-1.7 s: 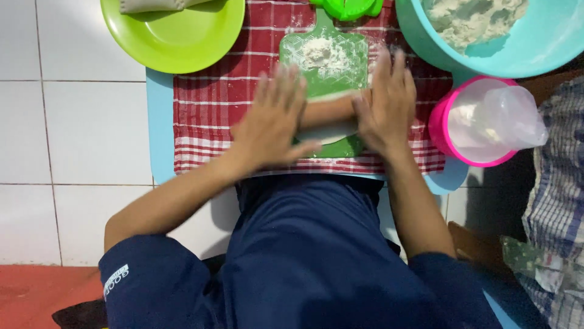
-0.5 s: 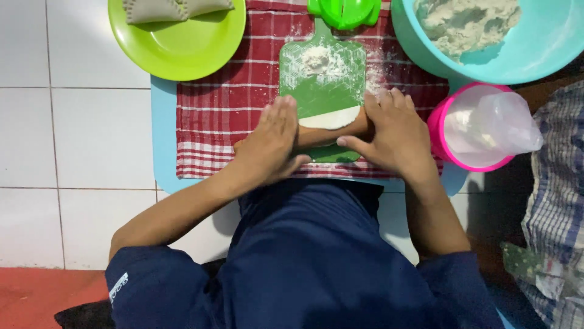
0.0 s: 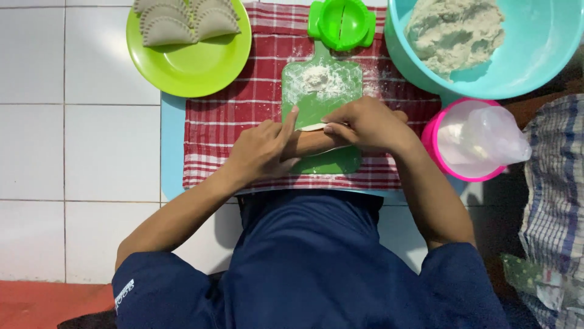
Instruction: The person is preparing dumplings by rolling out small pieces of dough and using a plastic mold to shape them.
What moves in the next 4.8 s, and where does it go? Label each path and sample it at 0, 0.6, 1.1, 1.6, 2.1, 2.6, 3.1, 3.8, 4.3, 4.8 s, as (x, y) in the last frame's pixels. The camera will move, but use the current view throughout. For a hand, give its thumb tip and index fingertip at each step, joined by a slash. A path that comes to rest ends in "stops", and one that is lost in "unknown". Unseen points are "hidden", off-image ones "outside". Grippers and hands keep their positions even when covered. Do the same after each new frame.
wooden rolling pin: (319, 141) (319, 157) (320, 134) (305, 89) (319, 106) (323, 119) (326, 134) (326, 132) (321, 110) (321, 97)
dough wrapper / dumpling: (318, 128) (345, 124) (358, 98) (327, 129) (329, 132) (325, 135) (328, 122) (328, 119) (328, 129) (328, 130)
left hand: (293, 162)/(297, 111) (294, 142)/(300, 142) (245, 104)/(227, 111) (261, 105)/(252, 84) (296, 127)/(285, 103) (313, 130)/(289, 85) (321, 182)/(302, 116) (322, 187)/(302, 114) (316, 130)/(291, 71) (315, 110)/(285, 54)
right hand: (329, 127)/(318, 124) (369, 90)/(360, 96) (382, 89)/(371, 92) (350, 122)/(354, 107) (344, 81)/(355, 61) (337, 105)/(362, 68) (351, 135)/(375, 102) (353, 130)/(379, 97) (341, 84)/(375, 44) (341, 60)/(362, 27)

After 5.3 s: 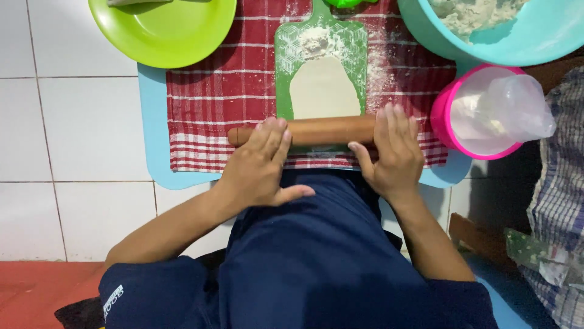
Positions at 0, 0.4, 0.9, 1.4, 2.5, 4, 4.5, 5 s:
wooden rolling pin: (322, 131) (322, 147) (324, 140) (328, 140) (313, 181) (324, 128) (316, 73) (320, 108)
dough wrapper / dumpling: (324, 99) (325, 97) (321, 95) (321, 95) (368, 103) (331, 103) (325, 111) (328, 121)
left hand: (311, 195)/(289, 131) (316, 206)/(291, 158) (306, 138)/(302, 129) (313, 150)/(303, 133) (292, 186)/(281, 153) (332, 180)/(304, 109) (298, 56)/(287, 17) (318, 133)/(297, 68)
right hand: (349, 146)/(378, 111) (366, 163)/(376, 144) (332, 82)/(345, 80) (328, 73)/(340, 65) (385, 88)/(382, 84) (360, 124)/(389, 88) (334, 11)/outside (348, 86)/(381, 39)

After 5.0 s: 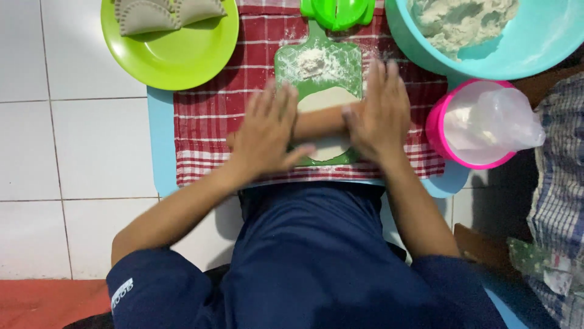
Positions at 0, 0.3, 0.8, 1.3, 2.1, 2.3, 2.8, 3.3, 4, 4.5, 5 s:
wooden rolling pin: (318, 123) (312, 99) (319, 114) (320, 139) (324, 151) (326, 149) (322, 171) (260, 85) (235, 81) stops
dough wrapper / dumpling: (327, 135) (324, 127) (326, 130) (328, 114) (314, 107) (315, 107) (326, 130) (363, 111) (344, 118) (337, 109) (345, 117)
left hand: (318, 147)/(296, 87) (301, 100)/(280, 50) (316, 130)/(288, 71) (318, 200)/(300, 127) (317, 140)/(320, 135) (314, 137)/(317, 133) (317, 163)/(316, 155) (272, 106)/(244, 100) (327, 152)/(337, 57) (319, 111)/(327, 105) (330, 57)/(323, 58)
right hand: (345, 103)/(374, 59) (327, 65)/(360, 11) (342, 87)/(376, 46) (349, 145)/(379, 95) (330, 104)/(336, 96) (331, 95)/(337, 87) (347, 113)/(341, 107) (387, 100)/(385, 93) (364, 104)/(360, 100) (377, 92)/(377, 88) (406, 95)/(342, 80)

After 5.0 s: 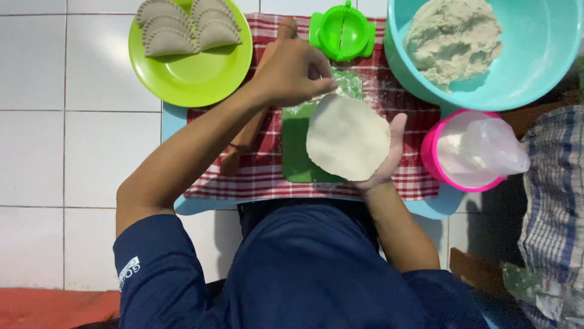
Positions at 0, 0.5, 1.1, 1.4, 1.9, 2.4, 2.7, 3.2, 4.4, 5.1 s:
dough wrapper / dumpling: (348, 137) (355, 124) (383, 103) (393, 76) (333, 109) (314, 80) (314, 72) (305, 107) (292, 108) (330, 118)
green plastic dumpling mold: (342, 33) (347, 31) (325, 20) (341, 84) (343, 89) (345, 93) (328, 98) (304, 107) (289, 108) (339, 139)
left hand: (336, 83)/(329, 84) (341, 20)/(322, 5) (322, 22)/(306, 16) (305, 75)/(318, 60) (297, 92)/(315, 80) (324, 104)/(314, 78) (304, 97)/(301, 75) (241, 64)/(282, 95) (224, 62)/(284, 83) (313, 95)/(328, 100)
right hand: (404, 119)/(346, 104) (418, 104)/(352, 88) (436, 102)/(402, 71) (405, 102)/(397, 46) (366, 82)/(350, 74) (311, 122)/(325, 79) (344, 106)/(372, 66) (302, 133)/(326, 102) (311, 132)/(326, 108) (322, 130)/(335, 101)

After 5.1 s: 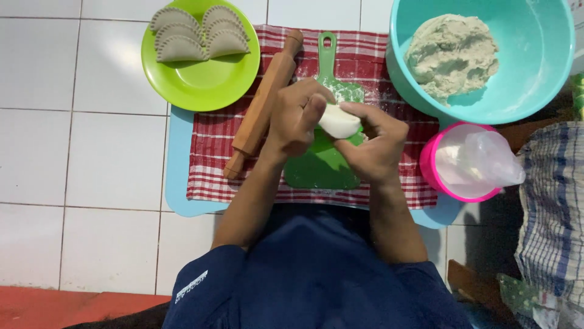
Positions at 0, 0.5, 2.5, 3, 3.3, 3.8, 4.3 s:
dough wrapper / dumpling: (338, 121) (338, 65) (353, 108) hidden hidden hidden (329, 100)
green plastic dumpling mold: (349, 138) (330, 92) (358, 116) (345, 112) (322, 109) (334, 90) (339, 97)
left hand: (323, 97)/(336, 104) (333, 109)/(325, 88) (341, 127)/(359, 100) (353, 121)/(344, 101) (331, 114)/(328, 98) (339, 128)/(317, 75) (311, 111)/(317, 101)
right hand: (329, 132)/(344, 104) (352, 117)/(357, 98) unknown

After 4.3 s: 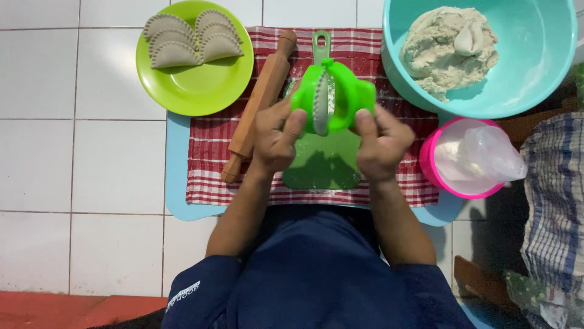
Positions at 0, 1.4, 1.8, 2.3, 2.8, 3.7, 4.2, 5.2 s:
dough wrapper / dumpling: (321, 101) (345, 104) (354, 119) (339, 102) (204, 60) (174, 62) stops
green plastic dumpling mold: (333, 97) (333, 88) (343, 42) (345, 47) stops
left hand: (302, 113)/(309, 103) (335, 74)/(314, 87) (326, 18)/(325, 33) (326, 37)/(306, 33) (204, 55)/(204, 60) (162, 58)/(159, 56) (215, 62)/(208, 59) (338, 122)/(336, 119)
right hand: (362, 113)/(352, 113) (346, 99)/(341, 99) (347, 119)/(353, 117) (340, 99)/(348, 88) (220, 55)/(220, 58) (194, 61)/(192, 63) (245, 61)/(245, 55) (338, 115)/(340, 111)

